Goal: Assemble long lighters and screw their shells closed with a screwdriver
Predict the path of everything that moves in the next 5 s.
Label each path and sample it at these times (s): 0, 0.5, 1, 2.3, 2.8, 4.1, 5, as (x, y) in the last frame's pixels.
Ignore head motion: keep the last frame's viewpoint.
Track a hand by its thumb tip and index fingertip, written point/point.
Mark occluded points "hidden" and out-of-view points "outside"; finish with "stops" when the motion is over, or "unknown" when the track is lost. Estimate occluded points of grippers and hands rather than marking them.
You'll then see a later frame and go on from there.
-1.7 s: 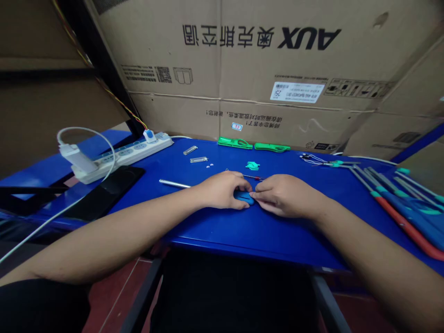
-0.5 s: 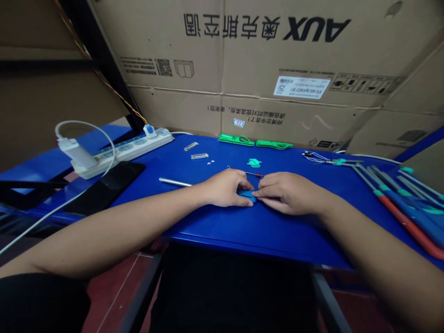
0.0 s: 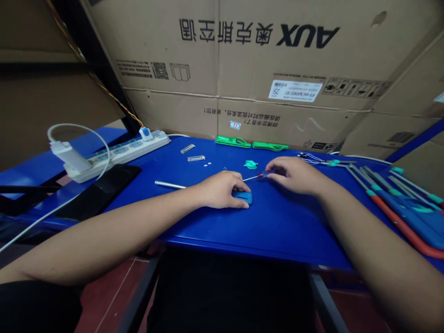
small red-and-clear screwdriver: (259, 176) (264, 176) (258, 176) (260, 176) (255, 185) (258, 176) (256, 174)
left hand: (249, 208)/(252, 196) (249, 209)/(254, 196) (249, 209)/(254, 195) (249, 209)/(254, 195) (249, 209)/(252, 198) (256, 197)/(257, 201) (255, 195)/(256, 200)
right hand: (269, 176)/(267, 174) (281, 163)/(261, 163) (275, 165)/(254, 162) (277, 165)/(256, 163) (280, 184)/(258, 191) (262, 170)/(257, 173) (255, 176)/(252, 172)

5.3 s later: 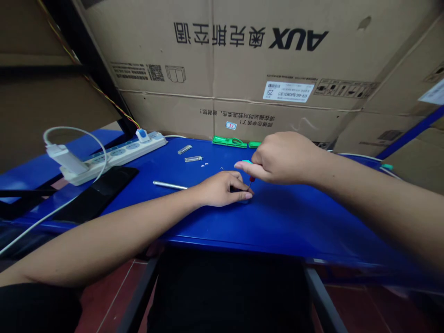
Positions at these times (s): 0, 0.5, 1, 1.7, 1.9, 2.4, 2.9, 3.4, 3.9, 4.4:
blue long lighter: (239, 198) (240, 198) (238, 195) (238, 195) (239, 194) (222, 193) (224, 176) (235, 153) (313, 138) (408, 201)
left hand: (251, 197)/(253, 198) (250, 195)/(252, 197) (249, 204)/(252, 197) (247, 207)/(246, 193) (247, 207)/(248, 193) (208, 203)/(212, 187) (221, 175)/(229, 164) (243, 204)/(231, 200) (245, 209)/(240, 210) (242, 202)/(243, 204)
right hand: (240, 164)/(265, 171) (249, 167)/(263, 169) (245, 172)/(246, 174) (248, 180)/(252, 177) (247, 177)/(251, 176) (265, 157)/(263, 157) (228, 194)/(226, 172) (244, 169)/(242, 157) (313, 165)/(318, 141) (411, 204)/(404, 197)

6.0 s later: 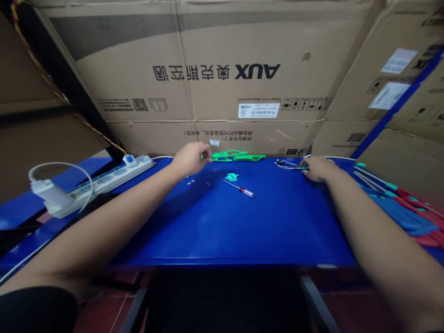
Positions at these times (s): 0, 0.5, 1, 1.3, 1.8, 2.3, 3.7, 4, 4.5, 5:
green lighter shell half: (218, 157) (231, 223) (224, 222) (224, 222) (224, 222) (224, 222) (220, 223) (221, 221) stops
metal lighter nozzle with wires: (302, 167) (287, 166) (250, 192) (248, 199) (245, 200) (250, 193) (237, 219) (235, 224) (235, 224) (243, 226)
left hand: (210, 162)/(210, 160) (210, 227)/(209, 223) (217, 175)/(221, 182) (228, 212)/(231, 206) (230, 203)/(232, 201) (223, 198)/(226, 204) (229, 217)/(225, 217) (214, 227)/(224, 214) (219, 221)/(228, 216) (224, 217)/(229, 216)
right hand: (301, 171)/(299, 167) (286, 168)/(282, 167) (254, 195)/(251, 190) (251, 204)/(248, 199) (245, 204)/(238, 199) (252, 196)/(248, 197) (235, 218)/(230, 216) (233, 217)/(226, 218) (233, 219)/(223, 223) (241, 235)/(238, 221)

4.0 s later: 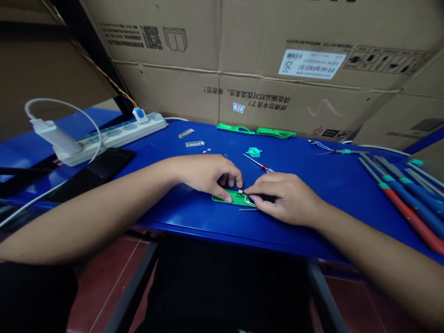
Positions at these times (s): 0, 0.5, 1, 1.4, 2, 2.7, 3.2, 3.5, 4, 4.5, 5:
green lighter shell half: (239, 198) (239, 200) (241, 200) (240, 199) (241, 200) (241, 202) (251, 199) (253, 200) stops
metal lighter nozzle with wires: (253, 203) (252, 203) (262, 207) (267, 204) (272, 204) (273, 199) (284, 202) (283, 198) (281, 203) (281, 205) (280, 208)
left hand: (229, 202)/(241, 191) (234, 197)/(244, 194) (241, 194)/(246, 193) (242, 194)/(250, 203) (241, 194)/(249, 204) (245, 215)/(249, 206) (246, 212)/(250, 206) (250, 211)/(252, 207) (251, 206)/(250, 206) stops
right hand: (253, 196)/(243, 196) (251, 198)/(239, 200) (259, 216)/(256, 200) (271, 205)/(265, 209) (272, 207)/(265, 206) (271, 203)/(267, 203) (284, 207)/(278, 206) (284, 202)/(277, 203) (283, 204)/(273, 208) (282, 208)/(271, 211) (283, 210)/(272, 208)

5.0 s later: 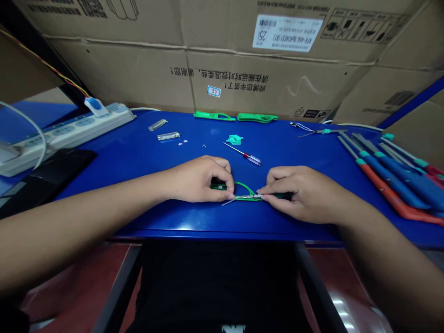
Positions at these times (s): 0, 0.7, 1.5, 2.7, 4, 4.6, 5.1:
metal lighter nozzle with wires: (262, 196) (263, 192) (257, 196) (254, 199) (251, 204) (252, 198) (253, 190)
left hand: (234, 198)/(233, 198) (236, 199)/(235, 200) (233, 199)/(236, 200) (233, 202)/(239, 200) (235, 206)/(242, 207) (234, 201)/(241, 205) (234, 200)/(242, 198)
right hand: (266, 198)/(256, 197) (264, 194)/(255, 194) (253, 202)/(249, 199) (248, 200)/(242, 201) (251, 204)/(246, 208) (255, 207)/(248, 205) (256, 204)/(245, 196)

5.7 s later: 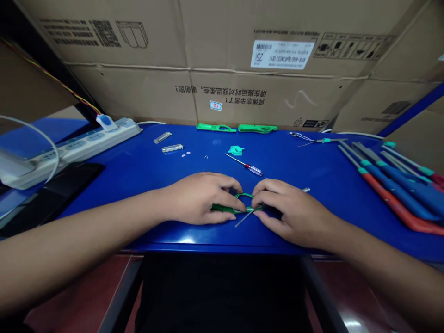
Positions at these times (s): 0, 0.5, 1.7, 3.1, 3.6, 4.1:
green lighter shell half: (239, 205) (239, 207) (242, 203) (236, 196) (237, 193) (234, 193)
metal lighter nozzle with wires: (259, 207) (257, 210) (267, 205) (261, 198) (257, 193) (267, 193)
left hand: (234, 219)/(245, 213) (239, 232)/(244, 216) (241, 213)/(246, 212) (235, 211)/(238, 202) (234, 209)/(235, 210) (237, 207)/(239, 204)
right hand: (260, 211)/(253, 211) (257, 211)/(252, 214) (267, 200)/(257, 205) (261, 197)/(256, 200) (255, 193)/(254, 198) (253, 171)/(249, 172)

